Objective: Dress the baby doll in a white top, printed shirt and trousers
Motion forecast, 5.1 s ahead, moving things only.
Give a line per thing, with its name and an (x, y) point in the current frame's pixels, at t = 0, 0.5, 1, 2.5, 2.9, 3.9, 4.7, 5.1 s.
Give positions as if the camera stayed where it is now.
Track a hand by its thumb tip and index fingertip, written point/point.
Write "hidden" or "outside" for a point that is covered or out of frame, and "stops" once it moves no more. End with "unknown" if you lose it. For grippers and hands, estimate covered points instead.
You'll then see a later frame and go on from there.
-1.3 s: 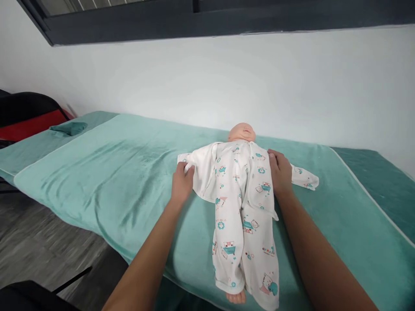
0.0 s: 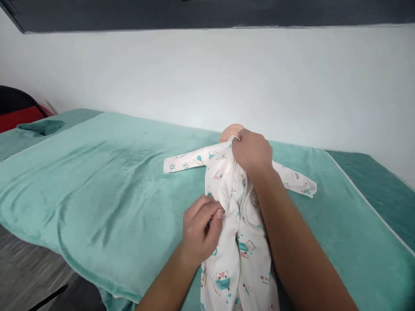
white printed baby shirt: (233, 180) (236, 182) stops
left hand: (218, 209)/(227, 212) (245, 209)/(243, 195) (245, 222)/(252, 227) (239, 139)/(239, 141) (243, 143)/(242, 145) (244, 147)/(237, 140) (237, 148)/(237, 152) (240, 165)/(234, 166)
right hand: (236, 139)/(236, 144) (242, 145)/(247, 151) (247, 142)/(251, 148) (245, 142)/(244, 148) (247, 144)/(245, 145) (238, 153)/(241, 147) (244, 162)/(251, 168) (245, 157)/(250, 161)

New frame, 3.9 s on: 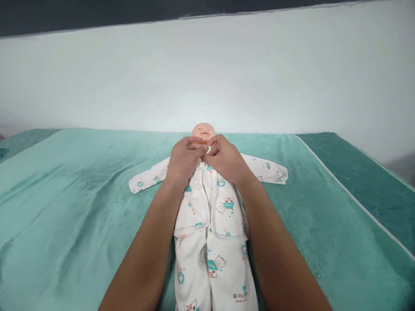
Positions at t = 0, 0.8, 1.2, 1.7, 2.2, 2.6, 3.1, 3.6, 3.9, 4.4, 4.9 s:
white printed baby shirt: (211, 190) (209, 191) (206, 189) (205, 189) (206, 189) (205, 190) (205, 190) (206, 189) (204, 185) stops
left hand: (210, 147)/(203, 140) (200, 151)/(203, 155) (203, 170)/(200, 171) (204, 164)/(200, 166) (211, 160)/(205, 162) (211, 161)/(206, 161) (213, 165)/(208, 158) (208, 172)/(205, 163) (203, 178)/(199, 182) (205, 193)/(202, 192) (207, 194)/(202, 196)
right hand: (204, 155)/(208, 148) (210, 165)/(218, 170) (207, 161)/(216, 162) (208, 159)/(214, 159) (212, 154)/(219, 155) (210, 159)/(215, 159) (209, 164)/(211, 161) (211, 163)/(212, 160) (199, 183)/(221, 197) (214, 203)/(219, 205) (213, 199)/(221, 207)

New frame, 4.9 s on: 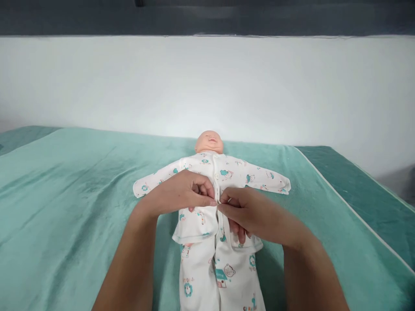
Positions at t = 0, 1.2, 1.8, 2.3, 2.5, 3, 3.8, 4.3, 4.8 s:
left hand: (216, 202)/(211, 204) (218, 200)/(213, 195) (217, 203)/(210, 195) (209, 204)/(209, 198) (213, 204)/(210, 199) (217, 203)/(208, 195) (216, 204)/(210, 196) stops
right hand: (222, 207)/(231, 216) (215, 197)/(221, 203) (211, 209)/(219, 204) (215, 209)/(221, 200) (217, 207)/(220, 201) (215, 209)/(216, 202) (215, 208)/(217, 202) (212, 208)/(217, 204) (212, 209)/(220, 202)

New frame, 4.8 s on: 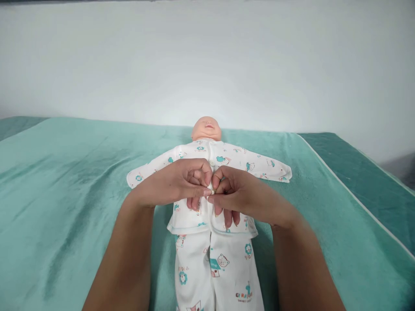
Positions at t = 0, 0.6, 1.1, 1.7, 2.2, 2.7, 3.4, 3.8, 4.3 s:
left hand: (214, 192)/(207, 187) (214, 187)/(206, 178) (212, 185)/(209, 174) (210, 199)/(211, 201) (191, 145)/(196, 144) (205, 148)/(215, 141) (209, 157)/(219, 151) (161, 173)/(165, 160) (140, 175)/(137, 163)
right hand: (209, 198)/(217, 190) (210, 201)/(221, 191) (209, 199)/(219, 191) (209, 197)/(223, 189) (244, 144)/(240, 153) (217, 156)/(212, 145) (215, 154)/(210, 143) (247, 164)/(249, 151) unknown

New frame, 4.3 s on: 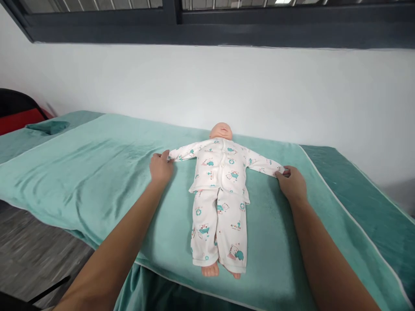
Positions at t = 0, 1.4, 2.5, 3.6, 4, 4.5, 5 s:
left hand: (171, 159)/(169, 151) (159, 155)/(159, 150) (158, 159)/(160, 155) (191, 196)/(193, 196) (191, 251)/(198, 239) (196, 268)/(202, 259) (192, 269)/(195, 260)

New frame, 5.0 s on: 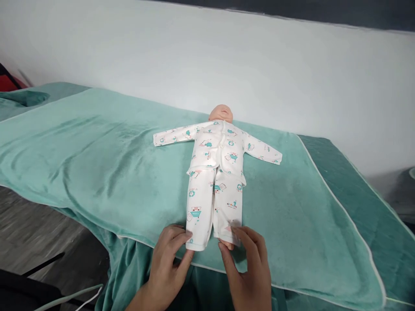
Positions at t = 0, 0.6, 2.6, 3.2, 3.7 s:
white printed baby shirt: (218, 148) (218, 148) (219, 146) (225, 140) (225, 140)
white printed baby trousers: (214, 206) (213, 206) (213, 207) (216, 194) (217, 192)
baby doll: (217, 161) (217, 161) (218, 160) (224, 153) (223, 154)
left hand: (188, 244)/(192, 234) (191, 245)/(202, 235) (202, 141)/(198, 138) (214, 131)/(209, 127) (179, 135)/(169, 132)
right hand: (226, 242)/(230, 229) (228, 243)/(231, 249) (243, 146)/(242, 154) (249, 143)/(246, 143) (265, 148)/(257, 145)

